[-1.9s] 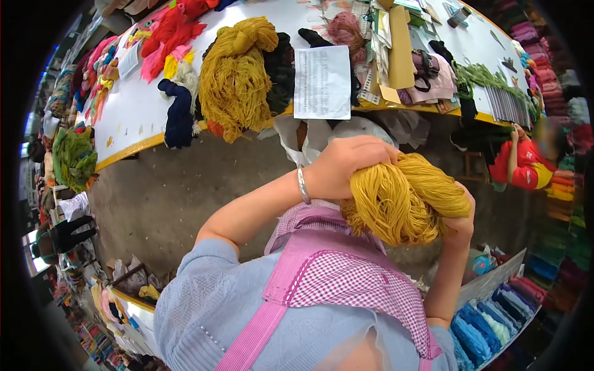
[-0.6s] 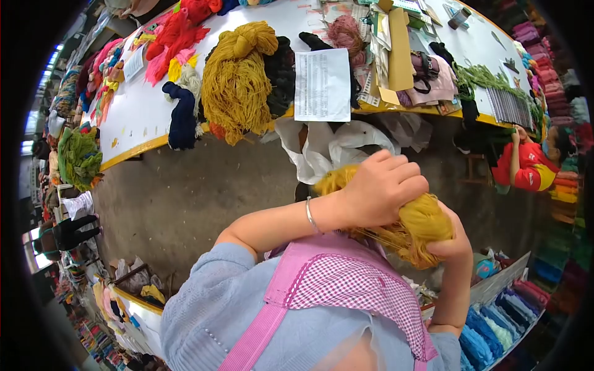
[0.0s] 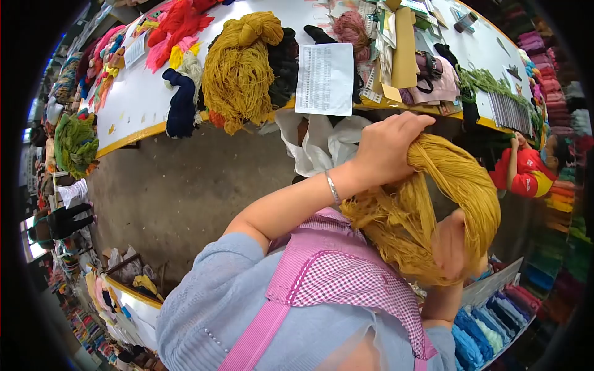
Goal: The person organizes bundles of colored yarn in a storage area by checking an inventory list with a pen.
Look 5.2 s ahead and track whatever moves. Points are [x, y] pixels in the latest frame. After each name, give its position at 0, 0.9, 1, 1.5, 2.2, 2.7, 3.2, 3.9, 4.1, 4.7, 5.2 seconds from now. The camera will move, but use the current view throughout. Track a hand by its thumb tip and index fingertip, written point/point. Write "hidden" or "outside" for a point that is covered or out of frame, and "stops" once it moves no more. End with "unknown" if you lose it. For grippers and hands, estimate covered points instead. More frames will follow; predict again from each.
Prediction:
large mustard yarn skein: [432, 199] [433, 201] [425, 198] [439, 200] [353, 169] [310, 222] [256, 325] [272, 206] [303, 203] [314, 202] [306, 212]
left hand: [424, 151]/[433, 124] [400, 194]/[384, 188] [397, 195]/[389, 184] [404, 207]/[430, 162] [309, 186]/[388, 142] [239, 295]/[250, 161] outside/[127, 203] [260, 216]/[257, 193] [282, 231]/[297, 214] [270, 232]/[259, 239] [262, 226]/[254, 237]
right hand: [484, 255]/[453, 194] [480, 252]/[494, 174] [440, 268]/[485, 178] [447, 241]/[491, 152] [402, 181]/[386, 152] [372, 159]/[348, 143] [311, 260]/[266, 175] [340, 177]/[280, 194] [363, 154]/[286, 143] [405, 163]/[324, 121] [385, 200]/[304, 192]

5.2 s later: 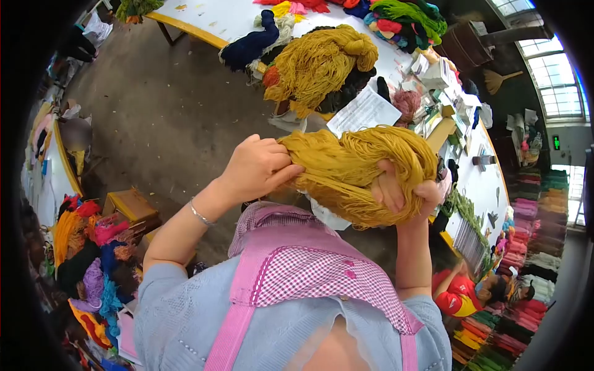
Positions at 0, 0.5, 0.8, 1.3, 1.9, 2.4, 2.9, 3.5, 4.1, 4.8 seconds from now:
large mustard yarn skein: [362, 174] [364, 188] [378, 203] [378, 204] [353, 177] [361, 203] [368, 177] [280, 177] [298, 162] [277, 178]
left hand: [297, 167]/[277, 171] [306, 163]/[308, 151] [342, 188]/[354, 167] [259, 127]/[252, 118] [325, 129]/[332, 107] [358, 198]/[359, 211] [400, 147]/[438, 138] [332, 242]/[274, 83] [283, 173]/[292, 144] [291, 185]/[295, 174]
right hand: [425, 193]/[385, 157] [423, 213]/[380, 185] [435, 222]/[394, 196] [431, 221]/[395, 199] [385, 253]/[366, 235] [388, 220]/[372, 210] [392, 234]/[333, 252] [305, 150]/[291, 103] [307, 158]/[314, 120] [306, 208]/[310, 187]

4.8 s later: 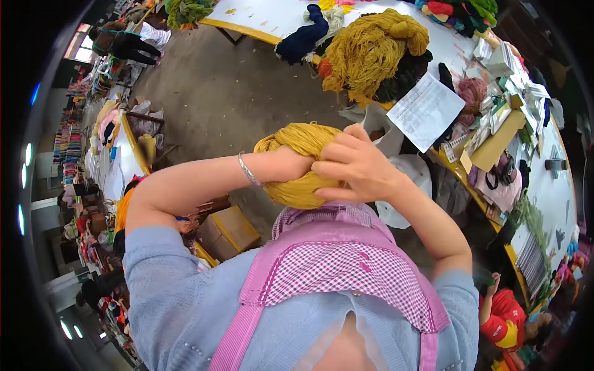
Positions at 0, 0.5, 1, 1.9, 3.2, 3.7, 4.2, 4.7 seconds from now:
large mustard yarn skein: [302, 162] [325, 194] [329, 134] [397, 124] [384, 47] [373, 44] [391, 47] [391, 47]
small mustard yarn bundle: hidden hidden hidden hidden hidden hidden [378, 133] [398, 195]
left hand: [321, 171]/[329, 160] [324, 191]/[332, 166] [305, 128]/[302, 102] [413, 94]/[414, 79] [377, 26]/[364, 14] [368, 16]/[358, 10] [380, 151]/[375, 146] [390, 147]/[390, 149]
right hand: [323, 193]/[326, 171] [356, 207]/[365, 182] [348, 168]/[366, 131] [390, 143]/[412, 110] [377, 46]/[390, 26] [376, 41]/[389, 16] [381, 152]/[373, 146] [412, 193]/[405, 189]

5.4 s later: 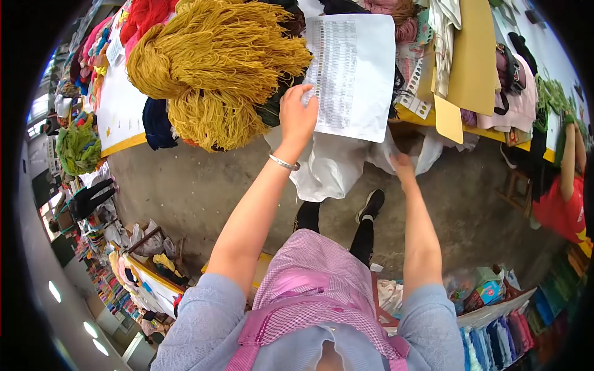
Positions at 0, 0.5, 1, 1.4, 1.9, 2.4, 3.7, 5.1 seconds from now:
printed inventory sheet: [351, 77] [351, 76] [348, 75] [348, 122] [264, 208] [219, 277] [104, 186] [96, 142]
navy yarn skein: [158, 123] [158, 123] [158, 123] [158, 123] [158, 123] [158, 123] [158, 123] [105, 126]
white plastic bag: [404, 151] [397, 148] [419, 158] stops
left hand: [313, 99]/[310, 89] [322, 87]/[303, 78] [325, 89]/[299, 79] [308, 127]/[300, 125] [216, 235]/[221, 208] [184, 299]/[183, 276] [105, 207]/[107, 196] [94, 158]/[98, 150]
right hand: [388, 158]/[396, 153] [401, 155]/[403, 157] [433, 200]/[435, 198] [380, 246]/[381, 241] [316, 259]/[318, 239] [276, 328]/[276, 310] [140, 116]/[145, 100] [88, 150]/[96, 122]

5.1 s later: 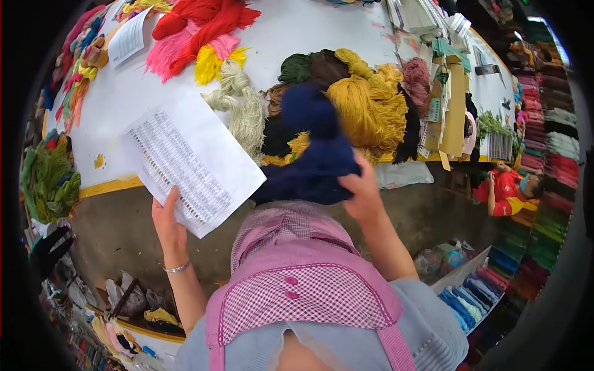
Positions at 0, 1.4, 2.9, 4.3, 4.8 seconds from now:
printed inventory sheet: [193, 165] [175, 169] [252, 134] [366, 120] [454, 279]
navy yarn skein: [314, 153] [340, 118] stops
cream yarn skein: [241, 109] [247, 116] [349, 116] [402, 106] [407, 124]
left hand: [174, 189]/[170, 178] [170, 189]/[169, 182] [246, 122]/[251, 114] [337, 139]/[336, 137] [440, 278]/[447, 278]
right hand: [334, 175]/[332, 148] [237, 100]/[256, 71] [335, 116]/[348, 81] [411, 120]/[428, 99] [406, 277]/[406, 272]

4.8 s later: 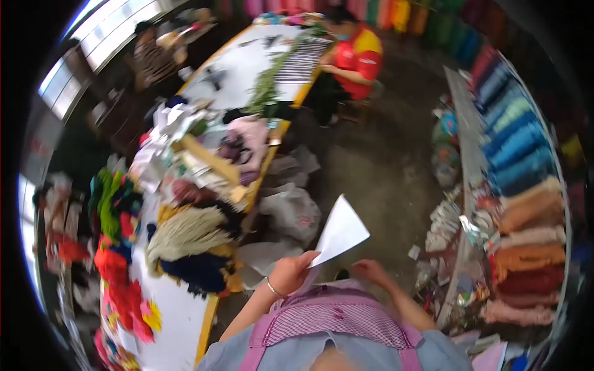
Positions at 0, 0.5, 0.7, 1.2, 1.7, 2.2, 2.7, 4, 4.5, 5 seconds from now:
printed inventory sheet: [338, 232] [434, 132] [446, 97] [451, 54] [432, 28] [435, 22] [443, 21] [497, 57] [499, 54] [489, 45]
left hand: [305, 268]/[314, 254] [419, 130]/[420, 129] [434, 92]/[435, 92] [442, 50]/[443, 50] [427, 26]/[427, 27] [430, 21]/[430, 22] [439, 19]/[439, 20] [493, 54]/[494, 55] [497, 52]/[497, 52] [488, 44]/[487, 44]
right hand: [351, 270]/[349, 265] [468, 151]/[449, 154] [474, 113]/[465, 118] [465, 68]/[464, 69] [445, 37]/[445, 38] [445, 29]/[444, 29] [451, 27]/[450, 27] [499, 78]/[498, 79] [508, 86]/[508, 86] [500, 65]/[499, 65]

